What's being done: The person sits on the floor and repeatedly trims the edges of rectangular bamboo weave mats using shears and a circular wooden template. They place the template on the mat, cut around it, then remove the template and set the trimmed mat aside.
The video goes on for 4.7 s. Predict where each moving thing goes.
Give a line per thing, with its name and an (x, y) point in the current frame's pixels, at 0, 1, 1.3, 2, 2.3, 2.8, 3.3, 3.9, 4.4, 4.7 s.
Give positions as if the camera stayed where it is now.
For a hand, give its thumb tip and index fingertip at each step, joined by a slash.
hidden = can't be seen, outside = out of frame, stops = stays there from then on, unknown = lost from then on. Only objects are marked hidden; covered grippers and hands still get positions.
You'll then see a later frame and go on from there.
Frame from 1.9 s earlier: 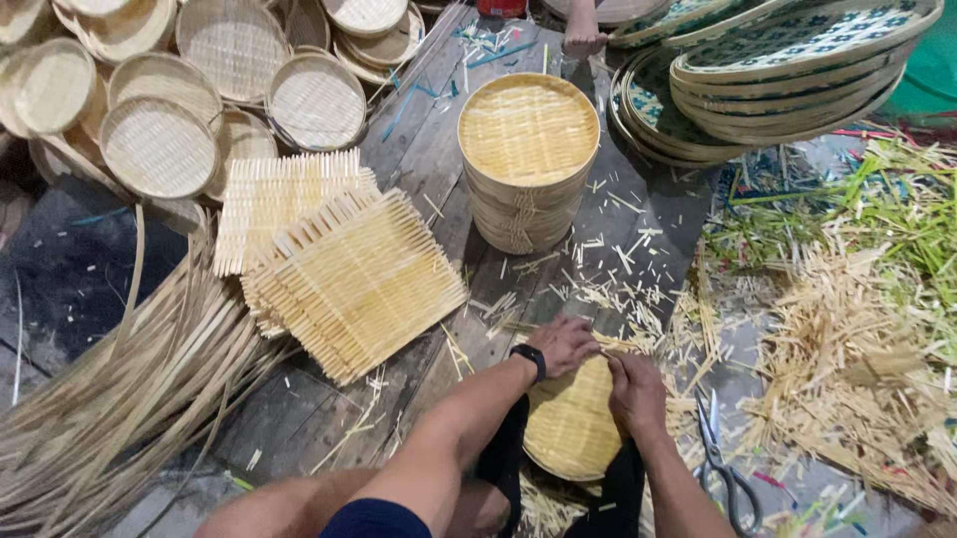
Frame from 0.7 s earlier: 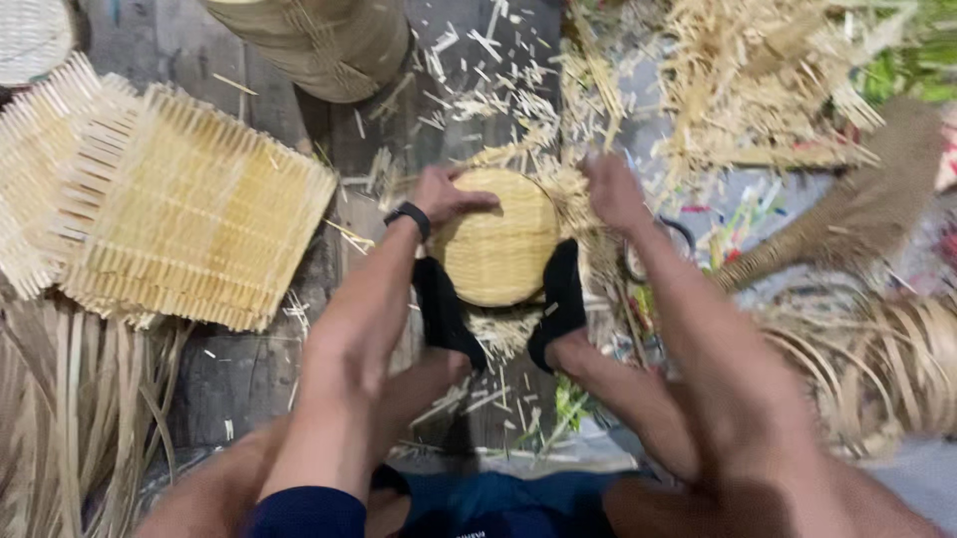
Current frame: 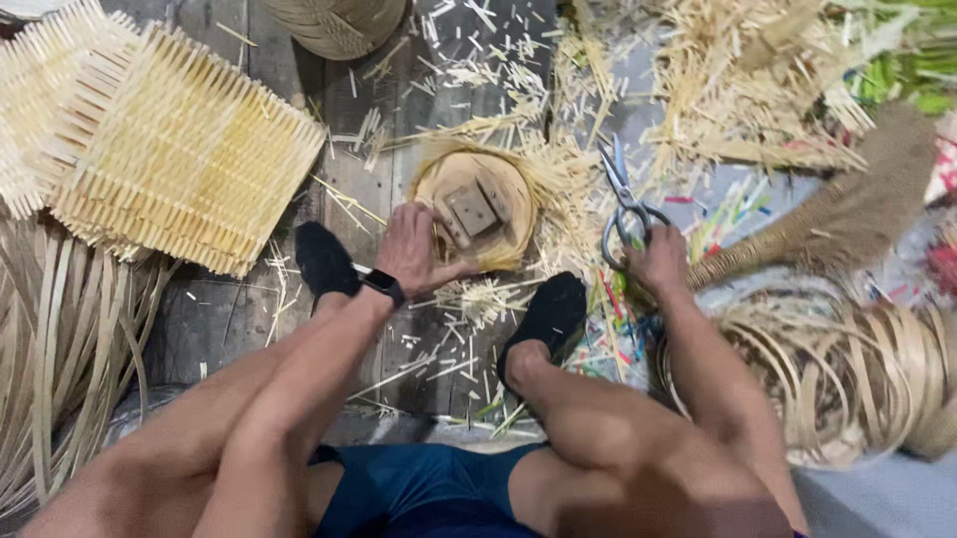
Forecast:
large metal shears: (627, 206) (590, 213) (592, 201) (579, 175) (596, 184) (593, 178) (583, 175) (594, 183) (598, 191) (587, 189)
round wooden template with handle: (476, 209) (503, 198) (505, 198) (520, 211) (515, 207) (518, 205) (521, 208) (514, 201) (511, 205) (508, 209)
woven bamboo mat: (476, 206) (500, 197) (503, 198) (514, 211) (511, 204) (516, 205) (518, 208) (511, 200) (510, 205) (508, 209)
left hand: (468, 272)/(437, 221) (529, 222)/(471, 157) (532, 228)/(479, 161) (521, 251)/(519, 166) (544, 231)/(492, 167) (537, 249)/(531, 163) (518, 263)/(551, 184) (543, 244)/(541, 178) (526, 256)/(547, 200) (524, 261)/(549, 208)
right hand: (628, 249)/(651, 229) (586, 246)/(616, 226) (610, 228)/(624, 214) (605, 208)/(628, 190) (610, 208)/(630, 192) (614, 202)/(631, 187) (616, 203)/(635, 187) (608, 213)/(630, 191) (616, 208)/(630, 196) (605, 210)/(621, 192)

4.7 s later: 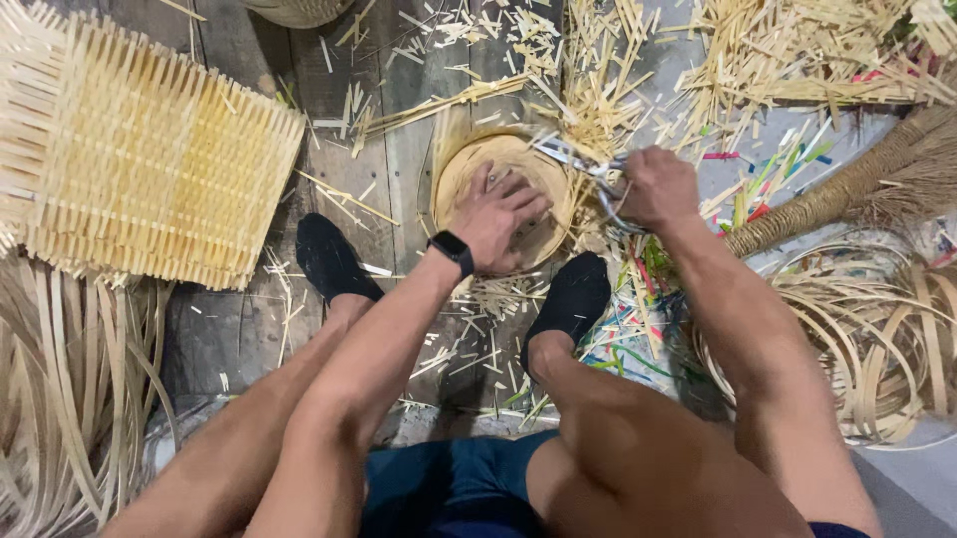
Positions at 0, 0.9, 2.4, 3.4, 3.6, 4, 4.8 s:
large metal shears: (592, 169) (573, 152) (576, 165) (630, 138) stops
thin bamboo hoop: hidden hidden hidden (511, 214) (512, 209) (508, 214) (499, 187)
left hand: (523, 254)/(548, 197) (530, 235)/(522, 157) (524, 252)/(537, 190) (514, 144)/(503, 141) (513, 141)/(503, 136) (441, 177)/(433, 188) (465, 236)/(472, 234)
right hand: (615, 186)/(632, 164) (602, 178)/(626, 156) (603, 182)/(618, 166) (558, 191)/(568, 195) (563, 184)/(573, 189) (577, 249)/(581, 245) (547, 230)/(544, 241)

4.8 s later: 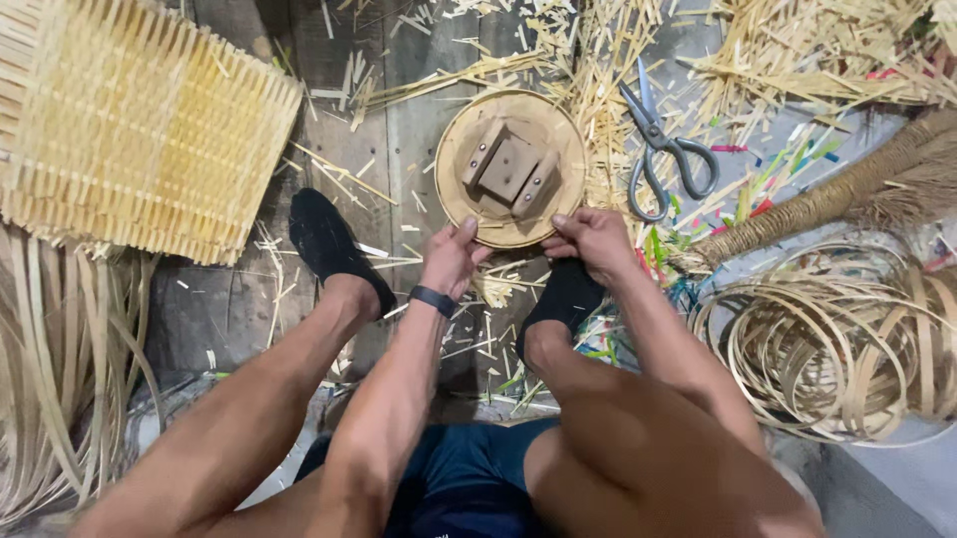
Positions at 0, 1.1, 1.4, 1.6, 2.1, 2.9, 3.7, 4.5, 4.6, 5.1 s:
round wooden template with handle: (510, 167) (546, 186) (635, 177) (675, 177) (672, 185) (668, 181) (657, 170) (486, 154) stops
woven bamboo mat: (510, 167) (531, 168) (474, 168) (464, 168) (502, 116) hidden outside hidden hidden hidden
woven bamboo mat: (149, 131) (149, 131) (149, 131) (149, 131) (149, 131) (149, 131) (149, 131) (149, 131) (150, 107) (235, 93)
thin bamboo hoop: (510, 167) (531, 167) (474, 168) (464, 167) (503, 115) hidden hidden hidden hidden hidden
left hand: (472, 217)/(478, 216) (507, 192)/(502, 162) (398, 126)/(401, 178) (393, 124)/(396, 132) (482, 213)/(501, 184) outside outside (246, 147)/(215, 83) (229, 148)/(184, 97) (278, 160)/(267, 84)
right hand: (558, 215)/(554, 226) (570, 209)/(542, 187) (674, 193)/(648, 157) (656, 205)/(739, 159) (650, 198)/(726, 154) (647, 195)/(722, 151) (657, 181)/(735, 147) (586, 175)/(560, 192) (585, 181)/(562, 197) (601, 170)/(578, 179)

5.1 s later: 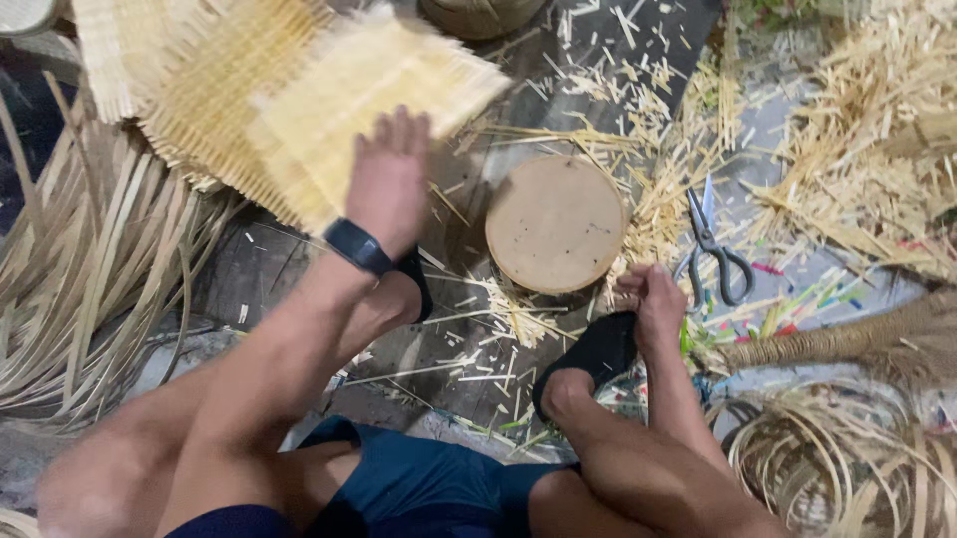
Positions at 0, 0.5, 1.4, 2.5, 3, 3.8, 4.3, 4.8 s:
woven bamboo mat: (374, 112) (574, 242) (568, 232) stops
woven bamboo mat: hidden hidden (248, 172) (269, 185) stops
thin bamboo hoop: hidden hidden hidden (834, 476) (837, 445) (764, 273) (623, 250) (592, 223)
left hand: (399, 176)/(417, 115) (519, 329)/(564, 306) (366, 287)/(356, 222) (438, 200)/(416, 179) (522, 204)/(516, 184) (679, 284)/(683, 277) (529, 183)/(545, 177) (486, 156)/(497, 184)
right hand: (656, 268)/(631, 269) (667, 271)/(629, 259) (623, 272)/(629, 272) (809, 421)/(847, 427) (898, 444)/(912, 453) (844, 295)/(908, 287) (786, 249)/(751, 222) (715, 229)/(709, 198)

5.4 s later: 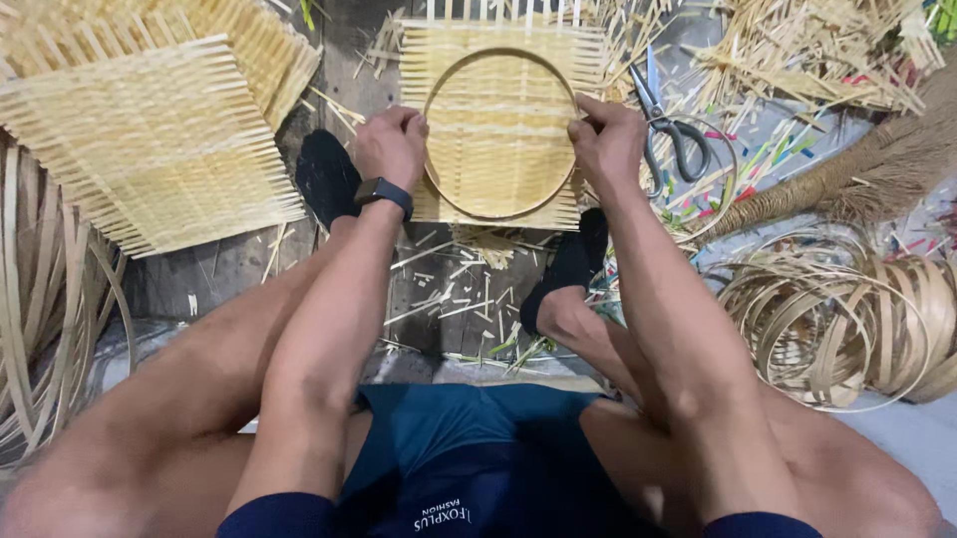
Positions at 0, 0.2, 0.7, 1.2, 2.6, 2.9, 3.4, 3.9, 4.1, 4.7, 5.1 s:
woven bamboo mat: (501, 123) (501, 123) (501, 123) (501, 123) (510, 111) (510, 113) (503, 118) (504, 120) (506, 120) (563, 100) (489, 107)
thin bamboo hoop: (501, 133) (497, 130) (503, 130) (501, 135) (509, 115) (509, 119) (501, 124) (502, 126) (503, 124) hidden hidden
thin bamboo hoop: (680, 179) (680, 179) (680, 179) (680, 179) (680, 179) (680, 179) (680, 179) (680, 179) (680, 179) (722, 166) (774, 163)
left hand: (417, 122)/(415, 118) (415, 112)/(414, 112) (424, 110)/(419, 111) (424, 111)/(425, 105) (512, 33)/(506, 35) (506, 27)/(495, 42) (507, 34)/(481, 55) (488, 25)/(467, 60) (481, 22)/(464, 55) (519, 149)/(526, 106) (468, 194)/(458, 150)
right hand: (575, 127)/(582, 98) (574, 124)/(576, 108) (582, 120)/(584, 108) (580, 127)/(585, 119) (525, 64)/(528, 32) (531, 37)/(527, 41) (552, 40)/(548, 76) (554, 50)/(554, 86) (590, 57)/(593, 64) (676, 238)/(680, 232) (675, 190)/(693, 176)

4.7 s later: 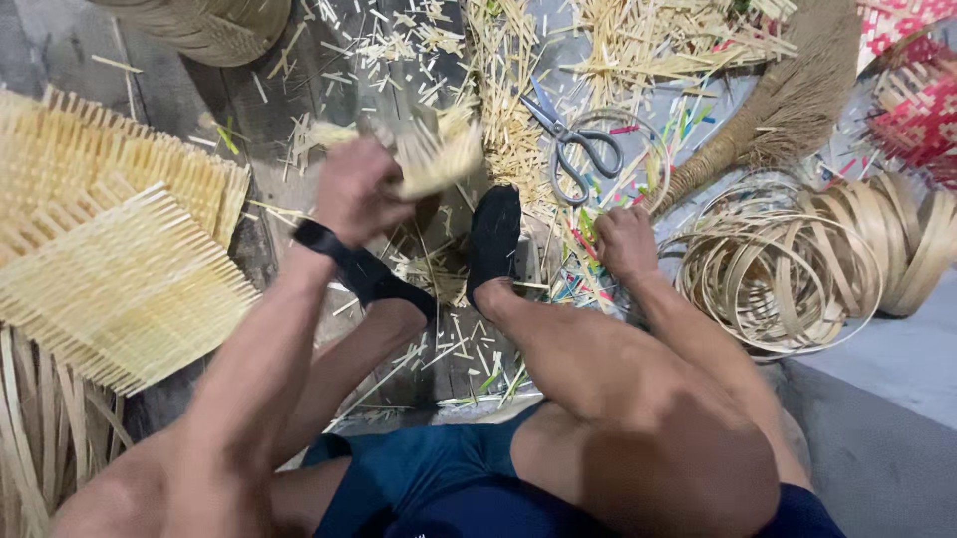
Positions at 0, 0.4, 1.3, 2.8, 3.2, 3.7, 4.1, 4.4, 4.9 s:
large metal shears: (567, 139) (567, 139) (543, 177) (517, 200) (524, 177) (504, 160) (509, 162) (506, 162) (499, 157)
round wooden template with handle: hidden (379, 189) (403, 183) (407, 184) (418, 177) (426, 181) (427, 187) (414, 179) (410, 186)
woven bamboo mat: (419, 154) (379, 175) (403, 178) (407, 178) (418, 174) (422, 178) (423, 187) (410, 176) (407, 184)
thin bamboo hoop: (616, 164) (657, 148) stops
left hand: (407, 203)/(396, 167) (390, 254)/(368, 219) (433, 205)/(381, 134) (456, 199)/(386, 144) (461, 206)/(407, 140) (452, 217)/(427, 134) (435, 234)/(441, 149) (453, 200)/(412, 134) (449, 210)/(433, 163)
right hand: (597, 238)/(598, 232) (582, 197)/(593, 180) (528, 211)/(534, 203) (507, 220)/(532, 195) (525, 192)/(543, 178) (515, 182)/(539, 157) (509, 179)/(534, 154) (520, 176)/(531, 154) (510, 170)/(524, 150)

